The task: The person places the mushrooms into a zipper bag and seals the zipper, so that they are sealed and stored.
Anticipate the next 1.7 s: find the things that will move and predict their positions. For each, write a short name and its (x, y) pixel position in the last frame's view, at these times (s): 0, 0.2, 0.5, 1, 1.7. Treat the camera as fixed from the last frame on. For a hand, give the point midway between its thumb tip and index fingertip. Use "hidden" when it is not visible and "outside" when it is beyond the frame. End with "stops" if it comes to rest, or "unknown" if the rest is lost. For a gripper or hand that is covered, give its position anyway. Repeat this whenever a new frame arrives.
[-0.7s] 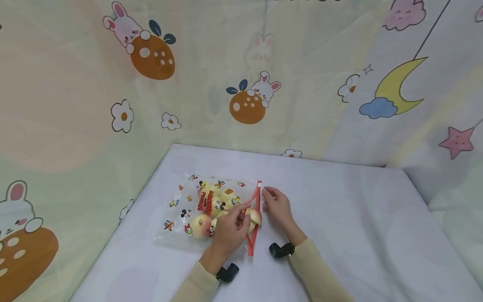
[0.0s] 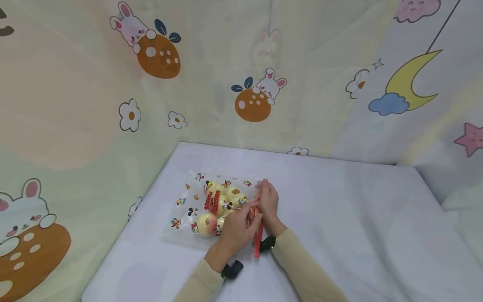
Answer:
left hand: (261, 211) (256, 197) (261, 174) (263, 179) (257, 164)
right hand: (263, 183) (263, 184) (262, 183) (264, 188) (257, 220)

